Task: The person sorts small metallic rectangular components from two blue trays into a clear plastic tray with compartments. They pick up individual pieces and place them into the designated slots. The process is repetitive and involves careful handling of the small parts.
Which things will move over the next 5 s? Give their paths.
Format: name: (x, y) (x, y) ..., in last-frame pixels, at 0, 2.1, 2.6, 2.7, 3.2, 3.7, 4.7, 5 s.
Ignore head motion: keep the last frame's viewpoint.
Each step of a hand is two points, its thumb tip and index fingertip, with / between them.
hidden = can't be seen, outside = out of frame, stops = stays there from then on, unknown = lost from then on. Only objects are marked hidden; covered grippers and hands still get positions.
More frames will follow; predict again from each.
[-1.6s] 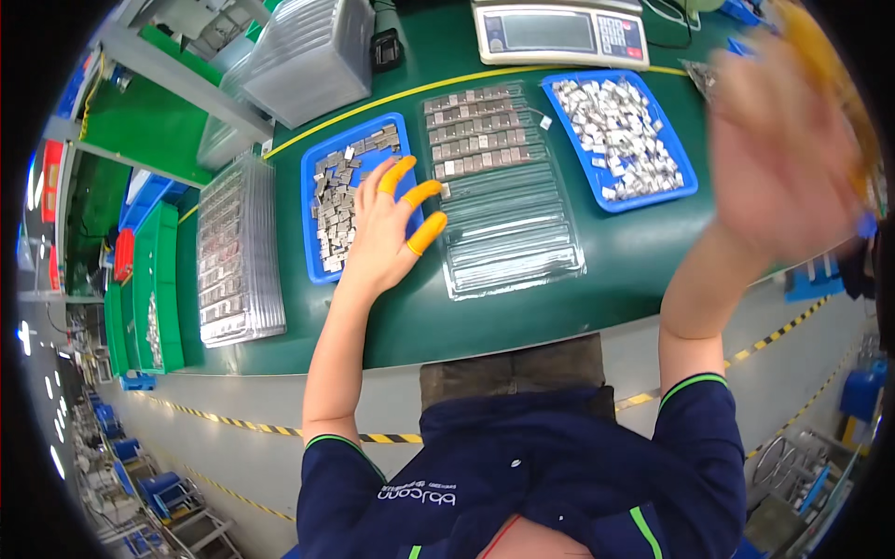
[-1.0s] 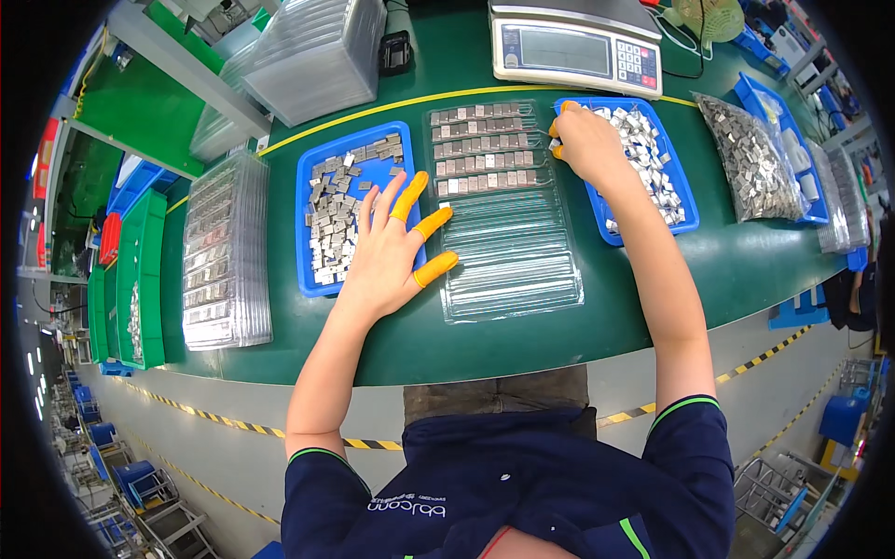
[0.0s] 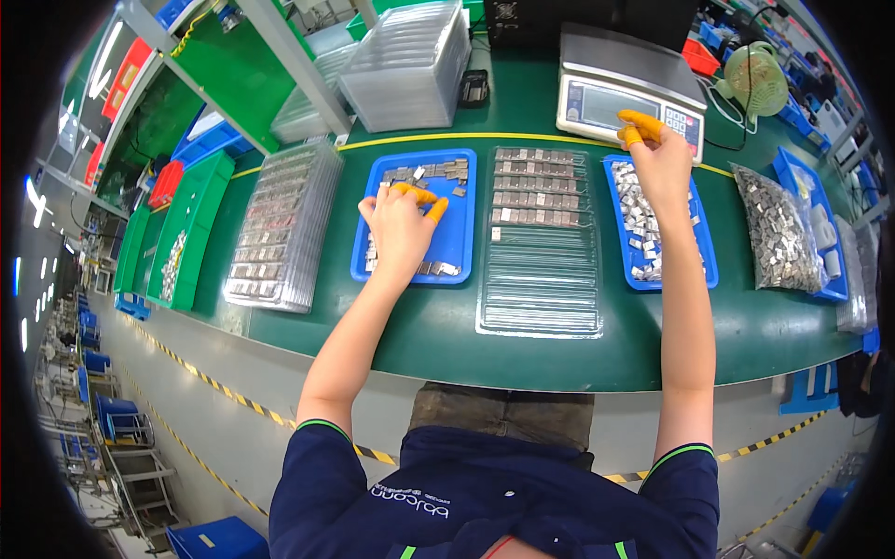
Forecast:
small silver metal insert: (621, 133) hidden hidden hidden hidden (524, 208) (551, 241) (556, 271)
gray rectangular metal shell: hidden hidden hidden hidden hidden (531, 218) (537, 240) (546, 268)
left hand: (441, 205)/(426, 197) (529, 290)/(540, 278) (527, 290)/(539, 278) (529, 289)/(541, 278) (514, 269)/(520, 252) (508, 220)/(509, 202) (534, 249)/(534, 229) (533, 274)/(537, 257)

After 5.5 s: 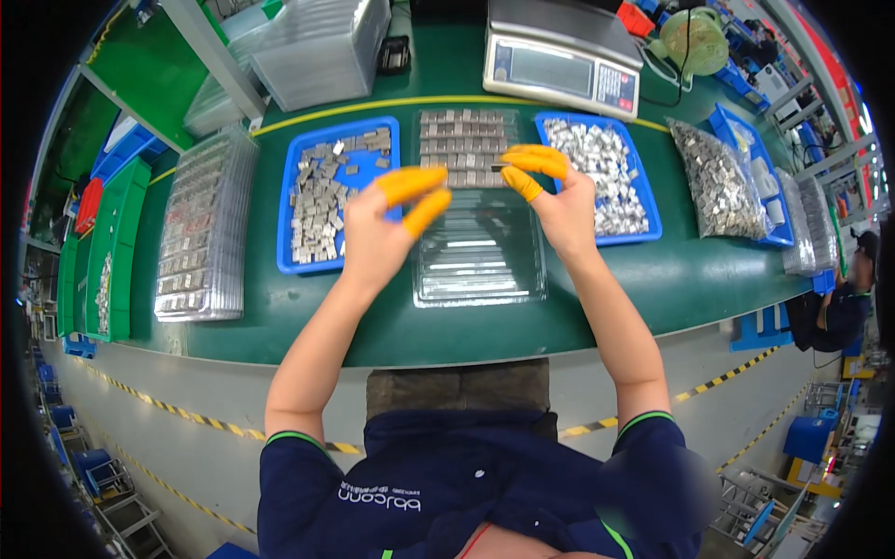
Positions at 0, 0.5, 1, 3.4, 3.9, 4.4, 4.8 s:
gray rectangular metal shell: (498, 166) (438, 202) stops
left hand: (449, 221)/(449, 196) (473, 342)/(488, 293) (471, 343)/(488, 297) unknown
right hand: (498, 185)/(499, 172) (450, 203)/(449, 193) (444, 209)/(444, 198) unknown

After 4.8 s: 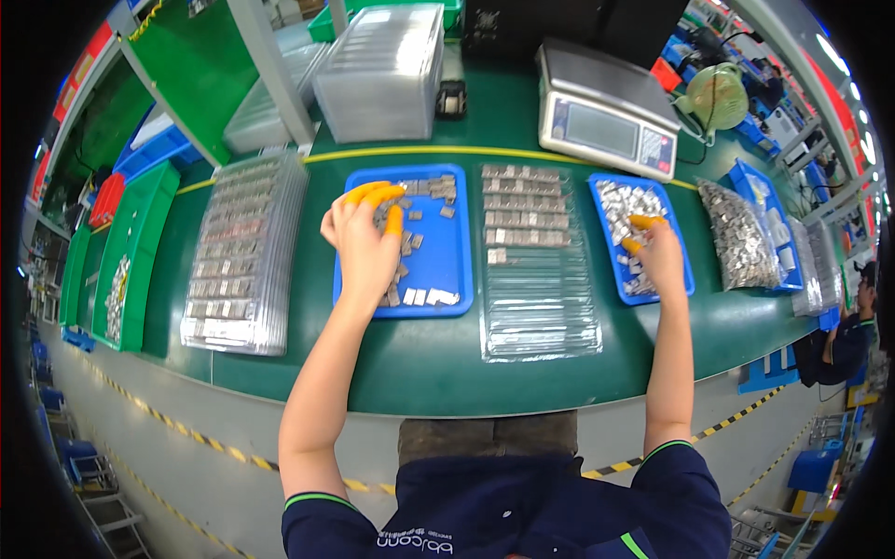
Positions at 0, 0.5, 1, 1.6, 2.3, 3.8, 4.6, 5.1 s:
small silver metal insert: hidden hidden (638, 225) (573, 240) (540, 268) (545, 309) hidden hidden
gray rectangular metal shell: hidden hidden hidden (522, 258) (526, 273) (543, 307) (527, 233) (509, 254)
left hand: (398, 210)/(396, 190) (413, 218)/(407, 204) (407, 219)/(401, 207) (513, 258)/(516, 243) (514, 280)/(515, 262) (528, 309)/(531, 294) (546, 344)/(543, 289) (548, 372)/(541, 329)
right hand: (628, 243)/(636, 223) (643, 233)/(648, 218) (643, 229)/(648, 219) (586, 247)/(576, 234) (553, 269)/(545, 254) (542, 317)/(541, 284) (537, 245)/(538, 232) (524, 266)/(523, 255)

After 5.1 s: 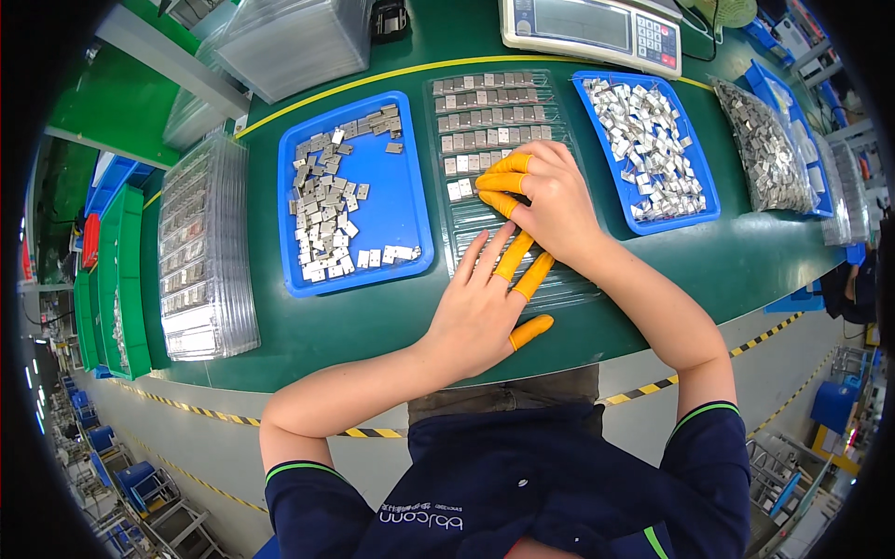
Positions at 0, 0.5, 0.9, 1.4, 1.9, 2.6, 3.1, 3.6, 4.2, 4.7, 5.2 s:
small silver metal insert: hidden hidden hidden (620, 125) (645, 101) (488, 188) (496, 199) (509, 211) (516, 226) hidden hidden
gray rectangular metal shell: hidden hidden hidden hidden hidden (475, 194) (481, 204) (498, 214) (511, 227) (505, 188) (495, 194)
left hand: (543, 322)/(531, 271) (481, 228)/(476, 196) (389, 156)/(380, 135) (387, 164)/(379, 150) (393, 160)/(386, 143) (471, 205)/(464, 187) (477, 213)/(472, 194) (488, 228)/(483, 202) (503, 233)/(502, 218) (553, 323)/(552, 273) (558, 335)/(543, 292)
right hand: (500, 197)/(496, 183) (533, 147)/(535, 125) (634, 141)/(643, 119) (628, 137)/(635, 127) (653, 117)/(655, 105) (506, 199)/(494, 176) (514, 206)/(503, 189) (519, 225)/(511, 206) (522, 244)/(514, 224) (532, 196)/(524, 182) (524, 204)/(508, 193)

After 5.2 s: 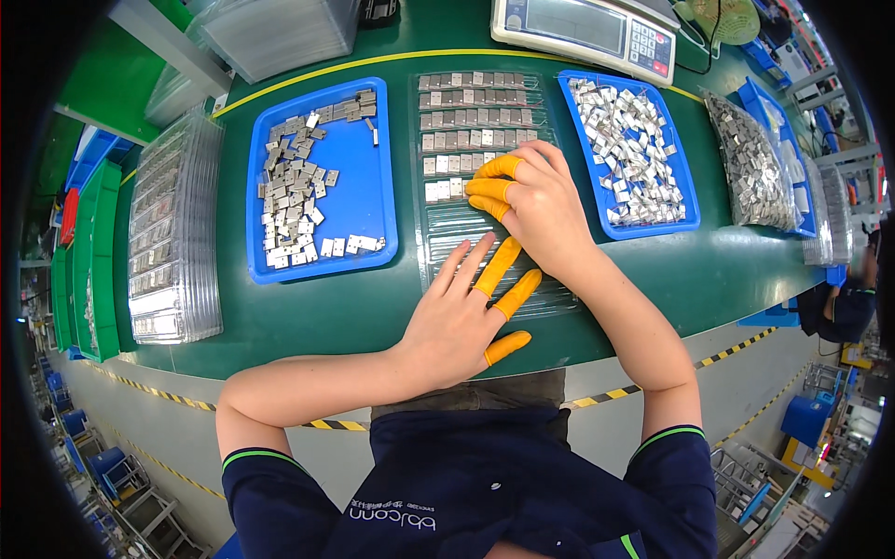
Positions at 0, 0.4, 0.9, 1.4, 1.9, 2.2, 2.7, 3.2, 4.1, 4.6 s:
small silver metal insert: hidden hidden hidden (614, 124) (527, 153) (518, 156) (489, 185) (484, 209) (496, 216) (496, 250)
gray rectangular metal shell: hidden hidden hidden (368, 134) (443, 181) (454, 187) (465, 190) (473, 208) (481, 216) (488, 249)
left hand: (524, 336)/(511, 291) (391, 160)/(391, 133) (363, 146)/(358, 130) (360, 142)/(356, 134) (435, 195)/(432, 175) (450, 205)/(444, 184) (453, 211)/(451, 185) (458, 221)/(458, 198) (463, 220)/(464, 196) (469, 247)/(477, 229)
right hand: (496, 199)/(481, 187) (615, 138)/(619, 120) (615, 146)/(625, 143) (625, 135)/(635, 131) (529, 172)/(530, 144) (543, 160)/(543, 140) (493, 195)/(485, 161) (494, 217)/(487, 183) (500, 224)/(485, 201) (494, 257)/(488, 232)

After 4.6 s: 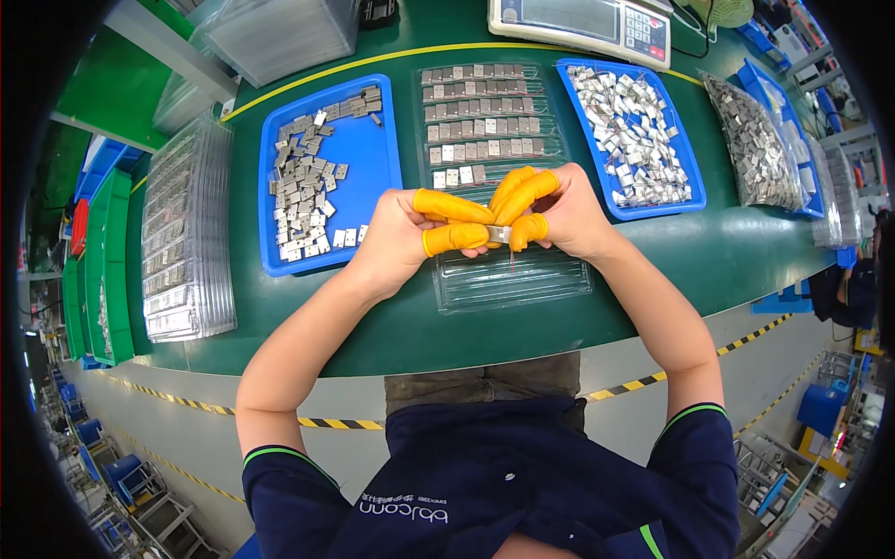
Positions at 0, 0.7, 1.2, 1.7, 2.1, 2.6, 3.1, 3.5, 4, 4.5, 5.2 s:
gray rectangular metal shell: (496, 233) (494, 202) (470, 205) (464, 200) (459, 196) (493, 177) stops
gray rectangular metal shell: hidden hidden hidden hidden hidden hidden hidden hidden (406, 138) (415, 142) (453, 168)
small silver metal insert: hidden hidden hidden hidden hidden hidden hidden hidden hidden (617, 117) (566, 113)
left hand: (478, 231)/(485, 215) (472, 214)/(477, 189) (470, 218)/(472, 225) (446, 197)/(462, 216) (457, 209)/(475, 222) (481, 247)/(486, 204) (413, 161)/(414, 127) (380, 135)/(366, 115) (402, 146)/(396, 139) (411, 151)/(413, 128) (444, 176)/(442, 152)
right hand: (503, 240)/(496, 217) (502, 206)/(496, 187) (480, 228)/(473, 182) (500, 186)/(503, 138) (487, 211)/(486, 194) (519, 184)/(511, 162) (589, 121)/(592, 100) (621, 131)/(627, 117) (622, 126)/(627, 113) (621, 126)/(626, 114) (564, 120)/(556, 104)

